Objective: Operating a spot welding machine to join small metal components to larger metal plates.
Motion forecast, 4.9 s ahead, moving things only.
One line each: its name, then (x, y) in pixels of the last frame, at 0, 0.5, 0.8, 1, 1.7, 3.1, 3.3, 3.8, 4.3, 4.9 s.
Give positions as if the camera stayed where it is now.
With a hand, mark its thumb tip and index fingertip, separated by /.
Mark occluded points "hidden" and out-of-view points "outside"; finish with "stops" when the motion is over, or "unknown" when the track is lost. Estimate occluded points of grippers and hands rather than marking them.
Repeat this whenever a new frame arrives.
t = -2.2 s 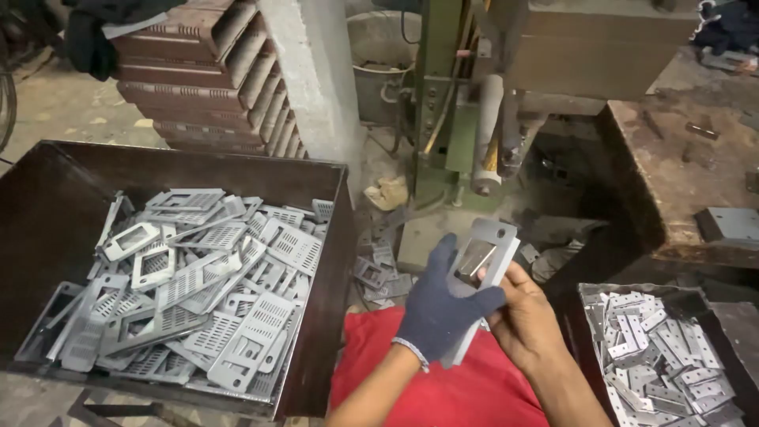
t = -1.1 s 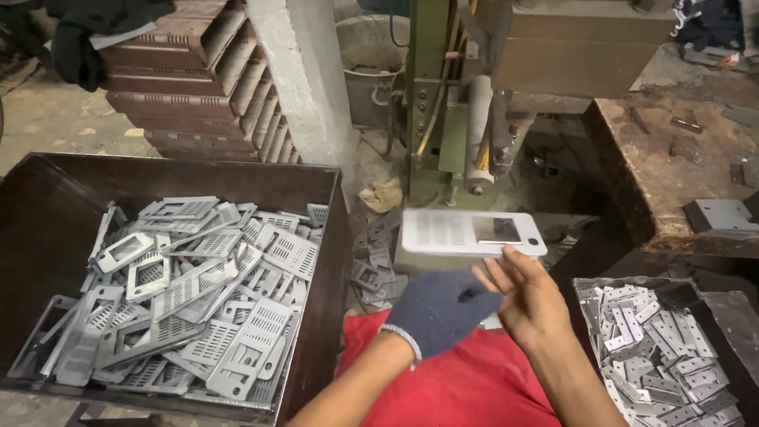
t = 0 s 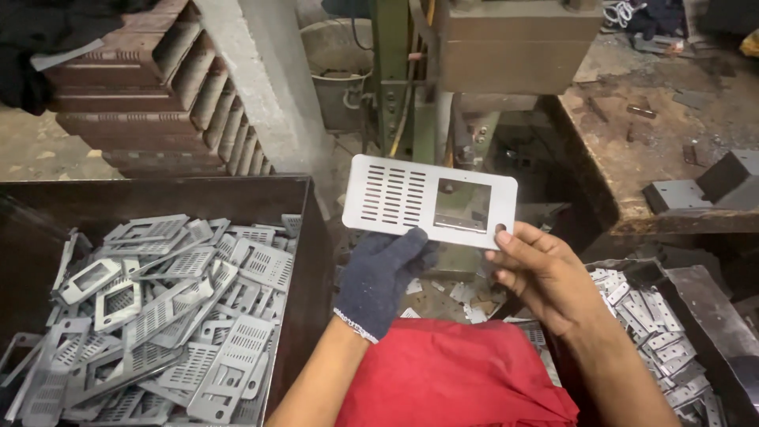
slotted grey metal plate with window: (431, 202) (434, 191) (436, 140) (438, 127) (435, 138) (422, 136) (417, 141) (385, 297) (408, 265) (443, 217)
small square grey metal cover: (676, 193) (676, 193) (676, 193) (676, 193) (676, 193) (676, 193) (676, 193) (674, 196) (687, 191) (448, 235)
left hand: (413, 236)/(418, 224) (421, 225)/(427, 217) (425, 167)/(427, 163) (430, 146)/(429, 141) (383, 146)/(390, 148) (366, 151)/(371, 146) (387, 147)/(394, 143) (364, 290)/(371, 273) unknown
right hand: (505, 237)/(497, 231) (513, 219)/(506, 216) (515, 161)/(511, 165) (516, 135)/(516, 139) (518, 144)/(519, 154) (508, 148)/(506, 155) (585, 179)/(584, 183) (658, 211)/(716, 207) (665, 206)/(724, 200) (453, 268)/(472, 217)

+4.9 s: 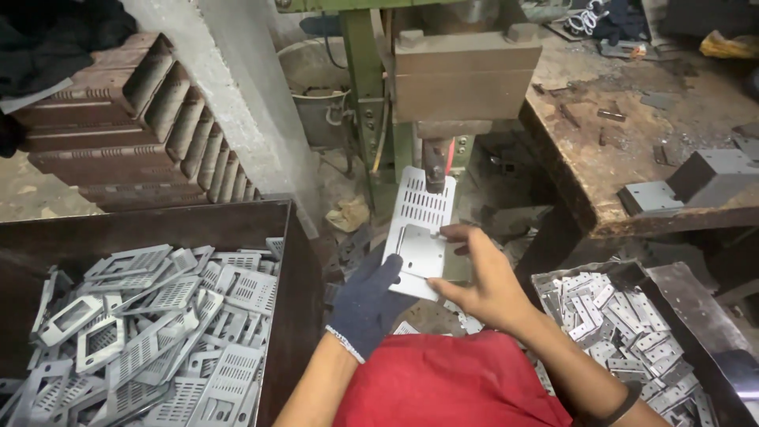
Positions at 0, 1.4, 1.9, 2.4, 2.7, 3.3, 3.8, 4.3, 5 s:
slotted grey metal plate with window: (420, 232) (435, 238) (436, 239) (451, 238) (473, 229) (450, 164) stops
small square grey metal cover: (422, 251) (428, 262) (429, 264) (442, 263) (461, 255) (451, 182) (455, 178) (456, 174) (453, 168)
left hand: (410, 283)/(410, 256) (409, 275)/(414, 253) (409, 276)/(418, 255) (421, 274)/(432, 253) (435, 269)/(448, 244) (428, 197)/(438, 199) (439, 212)/(434, 195) (438, 203)/(414, 171) (436, 194)/(416, 164)
right hand: (433, 283)/(448, 231) (456, 245)/(456, 231) (458, 247)/(458, 232) (473, 249)/(475, 235) (496, 243)/(498, 226) (477, 160)/(475, 149) (480, 155)/(476, 143) (485, 149)/(480, 138) (493, 146)/(481, 133)

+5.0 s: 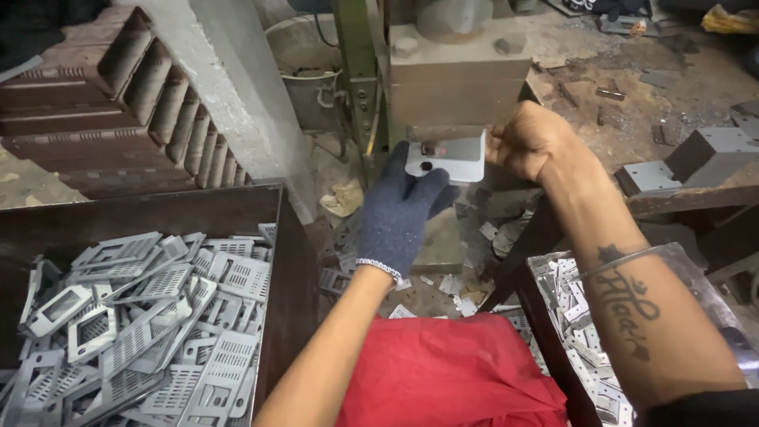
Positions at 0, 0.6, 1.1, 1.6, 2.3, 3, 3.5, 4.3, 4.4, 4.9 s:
slotted grey metal plate with window: (447, 145) (473, 147) hidden hidden hidden hidden hidden hidden hidden hidden
small square grey metal cover: (454, 148) (475, 145) hidden hidden hidden hidden hidden hidden hidden hidden
slotted grey metal plate with window: (219, 378) (219, 378) (210, 386) (137, 264) (402, 271) (407, 266) (412, 261) (391, 237) (394, 237) (397, 226)
small metal hinge with holes: hidden hidden hidden hidden (528, 255) (434, 283) (440, 281) (424, 244) (427, 243) (434, 232)
left hand: (435, 177)/(414, 145) (248, 251)/(237, 243) (263, 382)/(232, 356) (153, 274)/(158, 255) (406, 291)/(404, 259) (411, 294)/(412, 271) (414, 292)/(419, 275) (385, 254)/(385, 228) (381, 251)/(387, 231) (384, 243)/(387, 229)
right hand: (493, 127)/(481, 113) (521, 119)/(509, 117) unknown

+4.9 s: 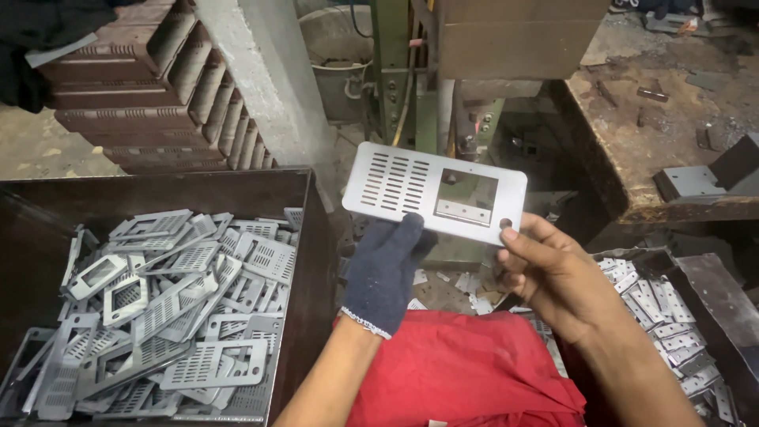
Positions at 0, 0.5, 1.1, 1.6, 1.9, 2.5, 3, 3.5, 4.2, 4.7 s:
slotted grey metal plate with window: (434, 193) (457, 117) (450, 122) (458, 123) (460, 126) (434, 118) (419, 121) (400, 390) (408, 272) (473, 208)
small metal hinge with holes: (463, 212) (482, 132) (483, 139) (488, 139) (492, 140) hidden hidden hidden (386, 285) (448, 218)
small square grey metal cover: (691, 180) (691, 180) (691, 180) (691, 180) (691, 180) (691, 180) (691, 180) (690, 183) (690, 178) (481, 222)
left hand: (412, 220)/(415, 208) (434, 127)/(442, 125) (412, 125)/(425, 135) (409, 124)/(418, 137) (411, 127)/(419, 132) (398, 149)/(395, 127) (383, 126)/(390, 125) (391, 374)/(395, 358) (368, 301)/(379, 292) (436, 239)/(450, 230)
right hand: (510, 233)/(507, 227) (531, 145)/(531, 140) (524, 142)/(522, 142) (535, 145)/(533, 145) (541, 149)/(541, 156) (511, 147)/(508, 148) (665, 194)/(679, 196) (668, 205)/(733, 198) (667, 178)/(719, 166) (480, 262)/(509, 214)

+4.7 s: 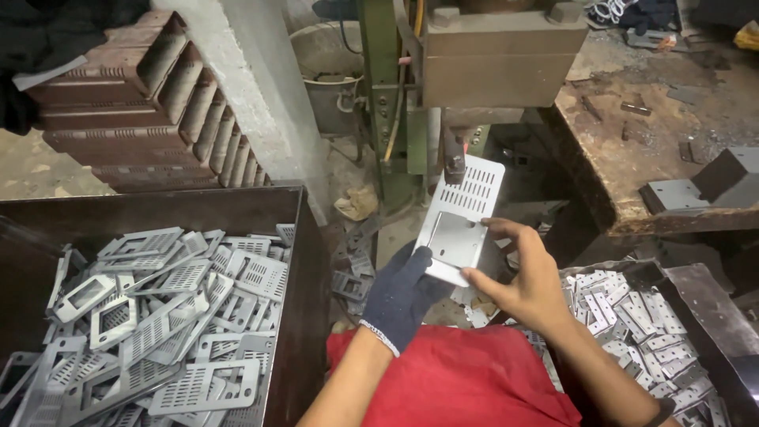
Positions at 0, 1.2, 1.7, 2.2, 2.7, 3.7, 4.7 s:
slotted grey metal plate with window: (459, 219) (467, 220) (471, 219) (491, 207) (471, 157) (467, 157) (495, 142)
small metal hinge with holes: (434, 230) (439, 232) (442, 231) (458, 217) (443, 159) (440, 161) hidden
small square grey metal cover: (457, 241) (459, 247) (463, 246) (479, 234) (465, 170) (469, 161) (496, 144)
left hand: (423, 251)/(437, 242) (428, 256)/(434, 242) (431, 255)/(436, 241) (445, 242)/(453, 229) (435, 180)/(442, 175) (438, 186)/(437, 166) (413, 188)/(416, 175)
right hand: (467, 273)/(494, 225) (489, 235)/(490, 222) (493, 234)/(493, 222) (517, 222)/(521, 210) (501, 156)/(499, 148) (504, 145)/(504, 135) (524, 132)/(520, 126)

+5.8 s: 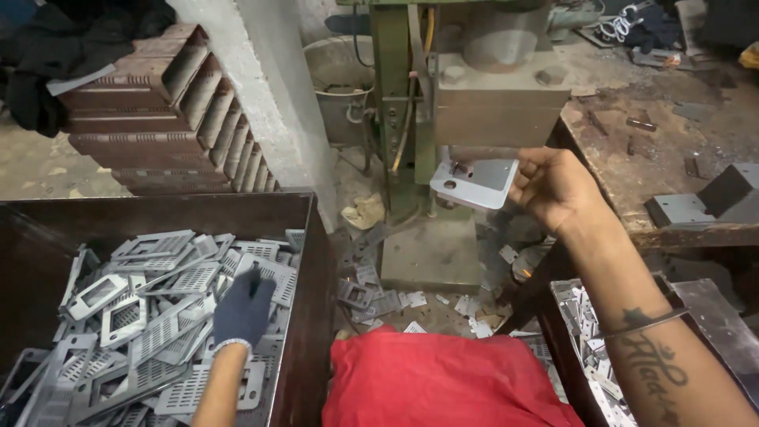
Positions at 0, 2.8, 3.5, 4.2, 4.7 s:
slotted grey metal plate with window: hidden (271, 289) (404, 357) (332, 260) (331, 245)
left hand: (271, 283)/(257, 272) (215, 295)/(209, 280) outside/(388, 341) (321, 274)/(334, 257) (332, 270)/(334, 249)

